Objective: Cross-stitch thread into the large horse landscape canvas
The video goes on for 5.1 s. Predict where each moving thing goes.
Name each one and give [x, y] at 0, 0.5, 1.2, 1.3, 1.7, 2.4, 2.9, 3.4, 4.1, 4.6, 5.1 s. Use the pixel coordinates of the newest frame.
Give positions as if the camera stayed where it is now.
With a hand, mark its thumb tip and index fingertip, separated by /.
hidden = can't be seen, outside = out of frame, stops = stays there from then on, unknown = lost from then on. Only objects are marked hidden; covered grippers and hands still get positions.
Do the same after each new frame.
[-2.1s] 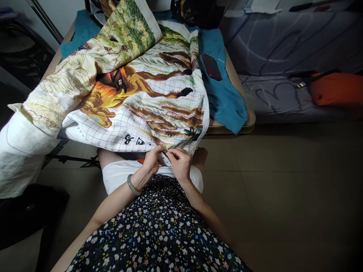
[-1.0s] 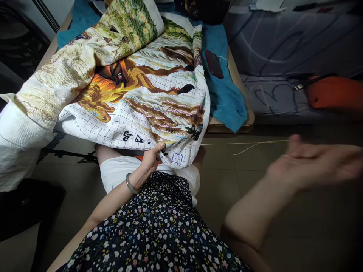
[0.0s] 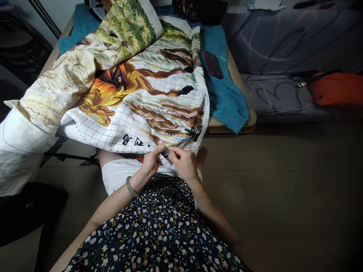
needle with pale yellow thread: [168, 149] [164, 151] [166, 146] [182, 143] [278, 142] [168, 150] stops
right hand: [171, 151]/[167, 150] [165, 152]/[165, 153] [167, 146]/[165, 145] [193, 138]/[188, 140] [279, 141]/[271, 153] [171, 152]/[166, 150] [165, 152]/[165, 153] stops

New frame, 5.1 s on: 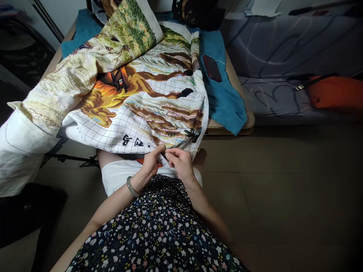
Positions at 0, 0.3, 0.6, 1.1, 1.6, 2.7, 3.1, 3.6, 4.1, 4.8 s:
needle with pale yellow thread: [166, 153] [165, 152] [165, 152] [166, 147] [290, 149] [166, 151] [167, 151] [166, 148] [166, 148] [163, 152]
right hand: [166, 153]/[164, 152] [165, 152]/[165, 152] [166, 153]/[164, 153] [165, 148]/[163, 147] [324, 144]/[307, 156] [169, 152]/[164, 152] [169, 152]/[164, 152] [168, 150]/[165, 155] [167, 148]/[164, 151] [164, 153]/[164, 153]

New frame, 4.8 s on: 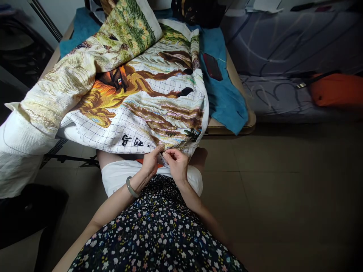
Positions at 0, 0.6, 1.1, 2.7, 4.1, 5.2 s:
needle with pale yellow thread: [163, 152] [165, 151] [166, 150] [275, 131] [163, 151] [164, 152]
right hand: [164, 153]/[164, 154] [167, 152]/[166, 152] [168, 150]/[166, 151] [300, 122]/[257, 126] [165, 152]/[164, 154] [165, 153]/[163, 152]

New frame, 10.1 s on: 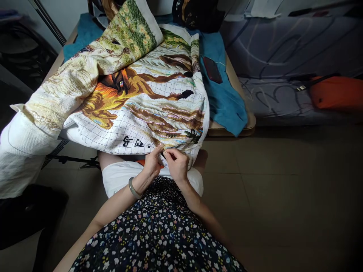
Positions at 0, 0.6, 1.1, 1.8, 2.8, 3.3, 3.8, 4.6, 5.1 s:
needle with pale yellow thread: [164, 151] [165, 146] [315, 120] [168, 152] [165, 153] [165, 153] [165, 146] [169, 152] [169, 151]
right hand: [166, 152]/[163, 153] [166, 147]/[164, 148] [355, 124]/[337, 130] [170, 153]/[166, 151] [166, 154]/[165, 155] [166, 152]/[166, 154] [167, 145]/[166, 147] [172, 153]/[167, 151] [172, 153]/[167, 151]

